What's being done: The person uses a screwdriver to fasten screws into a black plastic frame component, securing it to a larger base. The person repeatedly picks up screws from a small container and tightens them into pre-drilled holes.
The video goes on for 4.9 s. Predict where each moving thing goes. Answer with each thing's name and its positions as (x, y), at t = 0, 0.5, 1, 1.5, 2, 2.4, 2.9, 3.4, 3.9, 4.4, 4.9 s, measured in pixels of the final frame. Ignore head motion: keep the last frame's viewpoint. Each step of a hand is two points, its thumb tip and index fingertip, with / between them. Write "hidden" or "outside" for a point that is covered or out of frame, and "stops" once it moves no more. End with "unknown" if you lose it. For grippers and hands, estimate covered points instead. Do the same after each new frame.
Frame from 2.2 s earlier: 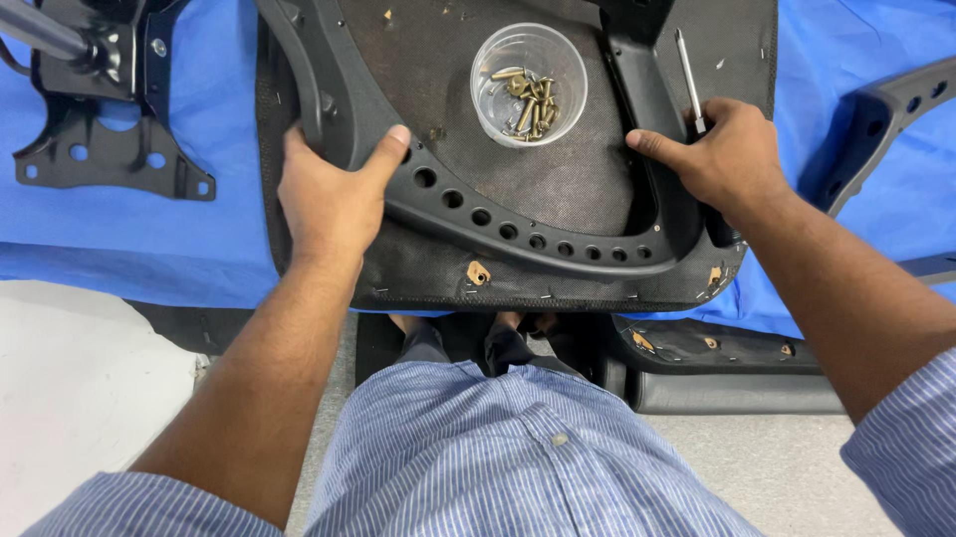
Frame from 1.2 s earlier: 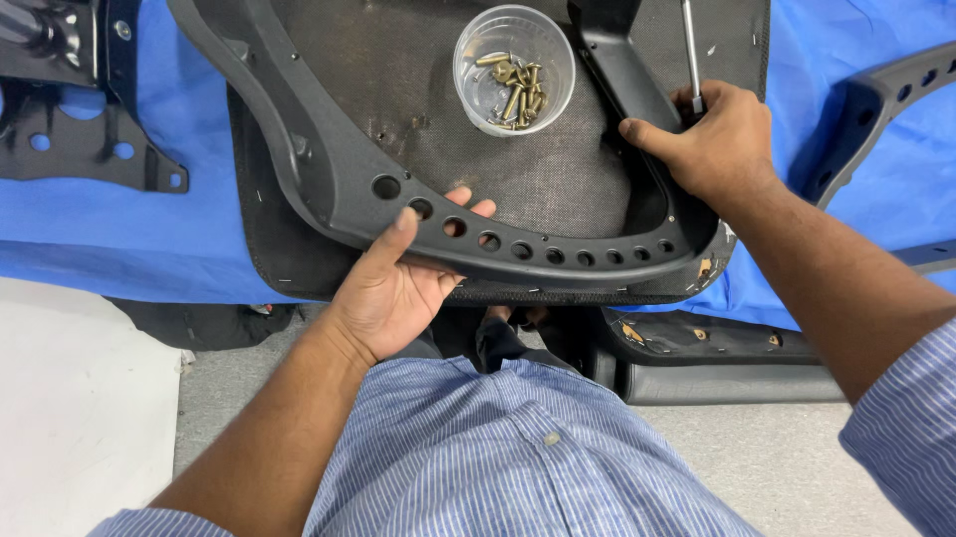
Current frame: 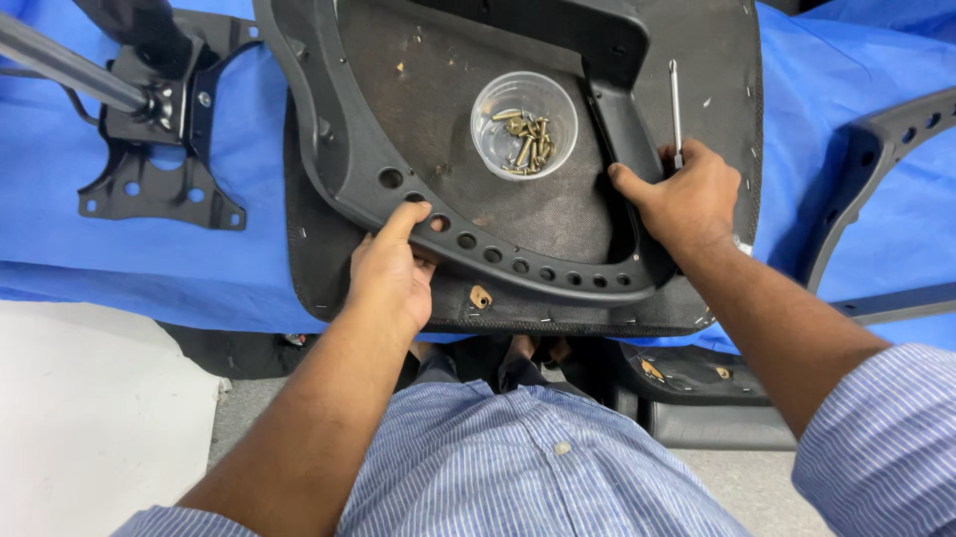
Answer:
black plastic armrest frame with holes: (385, 163) (390, 161) (383, 168) (393, 167) (395, 168) (396, 168) (396, 167) (396, 171) stops
black-handled screwdriver: (678, 161) (687, 155) (581, 202) (543, 223) (547, 225) (548, 223) (554, 217) (552, 218) (549, 227) (552, 227) (556, 229)
left hand: (426, 206)/(415, 200) (522, 302)/(518, 232) (516, 302)/(496, 241) (524, 306)/(500, 254) (531, 304)/(504, 254) (528, 305)/(509, 251) (532, 301)/(502, 252) (526, 305)/(501, 252) (530, 308)/(505, 251) (528, 308)/(506, 251) (518, 257)/(507, 252)
right hand: (613, 174)/(664, 167) (623, 166)/(672, 164) (554, 226)/(545, 218) (527, 251)/(520, 243) (526, 252)/(524, 245) (528, 255)/(524, 246) (526, 250)/(527, 247) (526, 251)/(527, 250) stops

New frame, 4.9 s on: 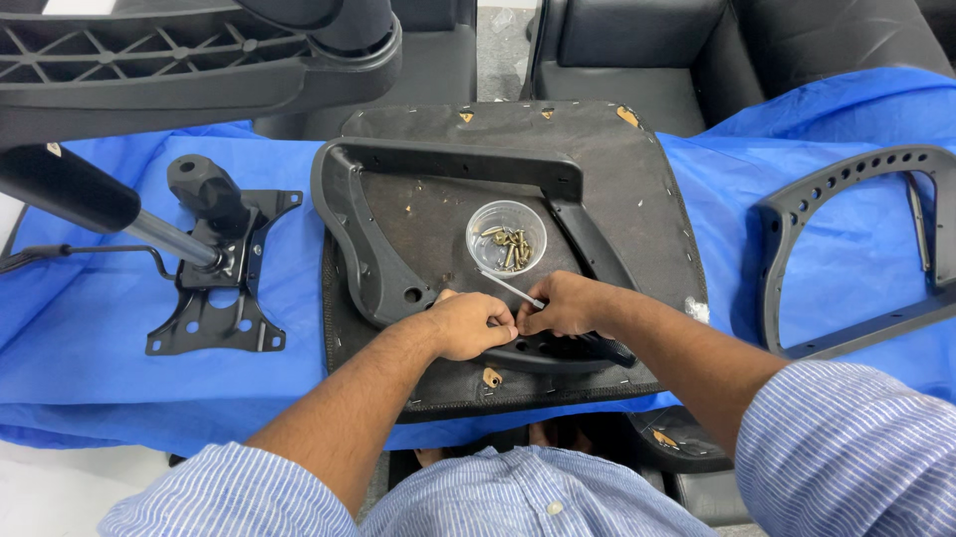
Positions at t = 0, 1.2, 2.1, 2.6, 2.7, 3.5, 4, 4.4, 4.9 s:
black-handled screwdriver: (542, 307) (537, 308) (539, 310) (562, 276) (581, 227) (627, 192) (555, 246) (546, 253) (544, 255)
right hand: (520, 335)/(526, 331) (518, 341)/(524, 333) (518, 341)/(523, 335) (552, 289)/(536, 271) (575, 227)/(564, 220) (604, 194)/(595, 186) (535, 261)/(532, 251) (526, 268)/(522, 260) (524, 271)/(520, 262)

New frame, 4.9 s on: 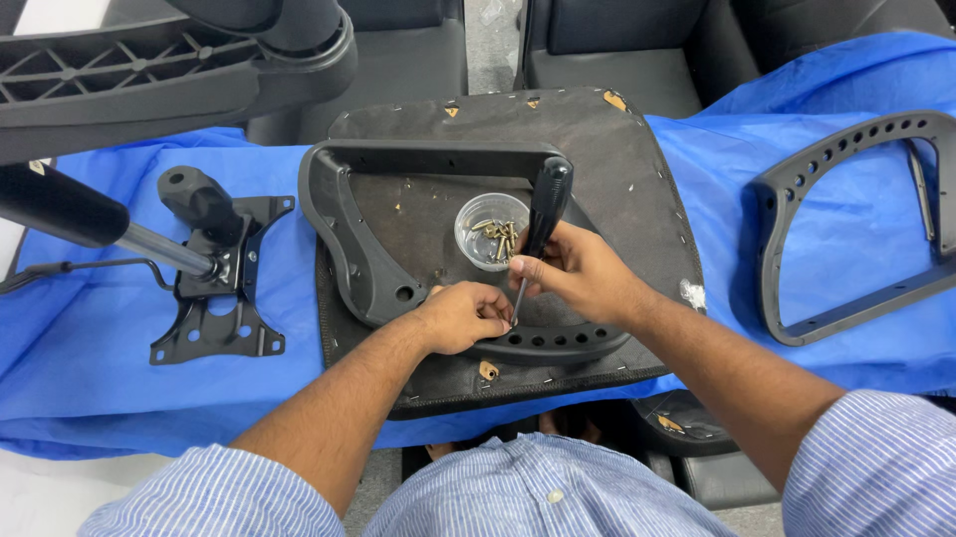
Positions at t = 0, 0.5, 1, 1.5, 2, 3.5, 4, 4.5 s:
black-handled screwdriver: (536, 245) (537, 244) (545, 245) (541, 250) (535, 263) (539, 270) stops
right hand: (516, 262)/(513, 253) (520, 264)/(517, 253) (527, 263)/(523, 252) (522, 273)/(516, 261) (523, 290)/(510, 279) (531, 294)/(512, 285) stops

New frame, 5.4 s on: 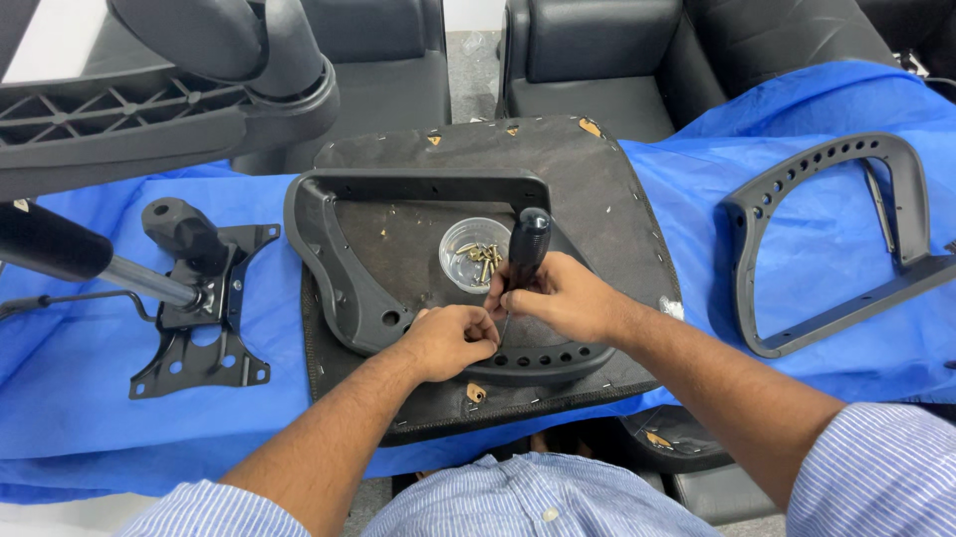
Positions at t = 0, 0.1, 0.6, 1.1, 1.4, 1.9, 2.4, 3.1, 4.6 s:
black-handled screwdriver: (517, 280) (516, 279) (518, 260) (520, 252) (516, 258) (512, 259) (509, 264) (509, 282) (507, 271)
right hand: (510, 305)/(493, 299) (506, 300)/(491, 294) (501, 272)/(497, 262) (501, 265)/(499, 257) (498, 276)/(495, 265) (496, 274)/(491, 262) (492, 288)/(486, 269) (494, 306)/(489, 294) (489, 290)/(489, 279)

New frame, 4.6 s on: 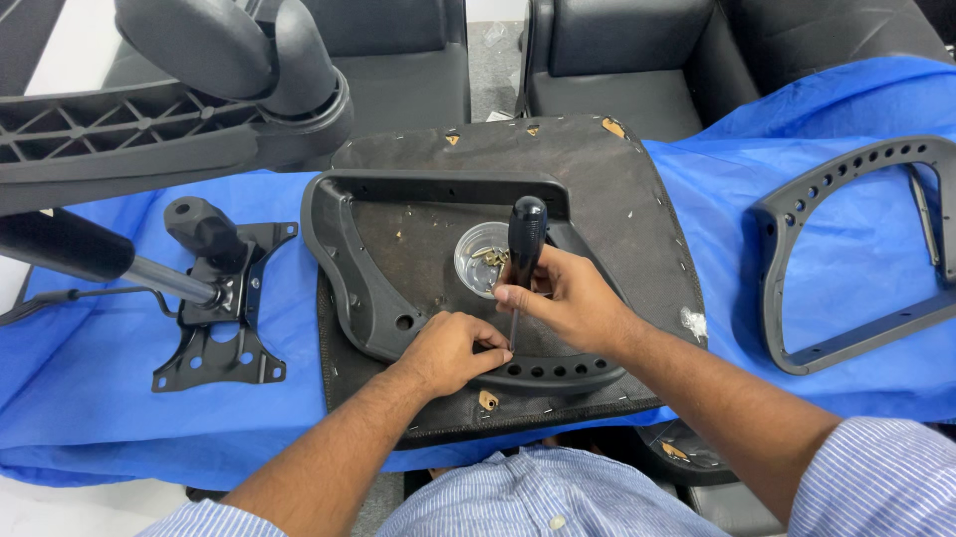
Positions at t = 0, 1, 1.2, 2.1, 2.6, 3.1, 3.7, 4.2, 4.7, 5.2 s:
black-handled screwdriver: (521, 274) (550, 249) (550, 254) (544, 262) (538, 266) (529, 266) (535, 261) (531, 266) (534, 260) (519, 260)
right hand: (503, 293)/(503, 281) (531, 265)/(530, 254) (528, 269)/(528, 255) (524, 278)/(522, 264) (519, 285)/(511, 269) (508, 291)/(511, 273) (513, 284)/(513, 266) (507, 291)/(508, 273) (520, 276)/(516, 256) (511, 276)/(503, 260)

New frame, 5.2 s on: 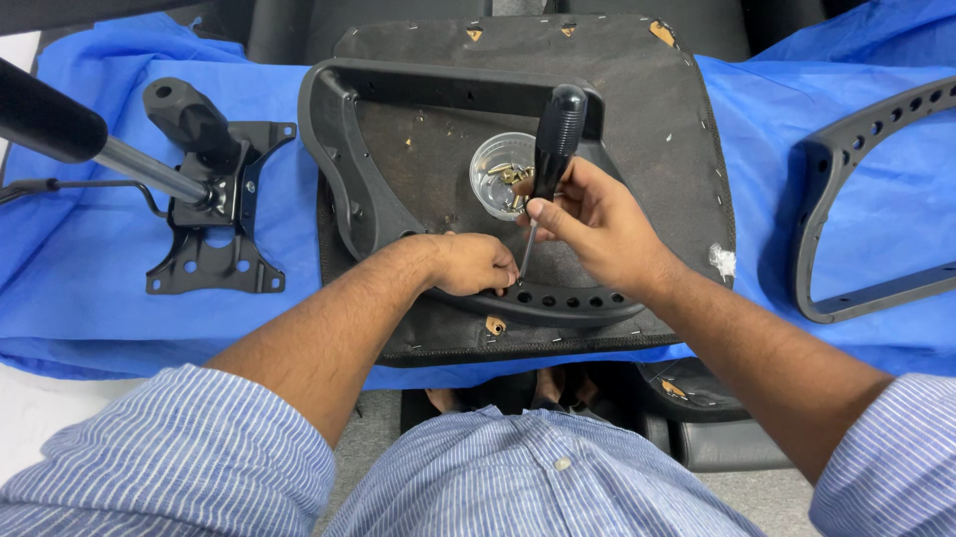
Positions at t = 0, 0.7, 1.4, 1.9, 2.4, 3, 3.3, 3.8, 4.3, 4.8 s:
black-handled screwdriver: (544, 186) (536, 185) (530, 190) (521, 193) (523, 193) (537, 192) (542, 194) (546, 189) (535, 198) (542, 197)
left hand: (514, 281)/(515, 282) (516, 280)/(515, 282) (511, 280)/(510, 283) (513, 280)/(513, 285) (514, 282)/(515, 283) (513, 283)/(514, 282) (514, 283)/(514, 283) (518, 292)/(521, 270) (540, 344)/(530, 260) (540, 346)/(529, 285)
right hand: (534, 204)/(525, 186) (528, 204)/(515, 184) (517, 214)/(515, 193) (510, 218)/(503, 195) (506, 218)/(504, 202) (516, 219)/(510, 203) (525, 215)/(507, 206) (517, 214)/(516, 211) (511, 222)/(506, 194) (526, 214)/(514, 186)

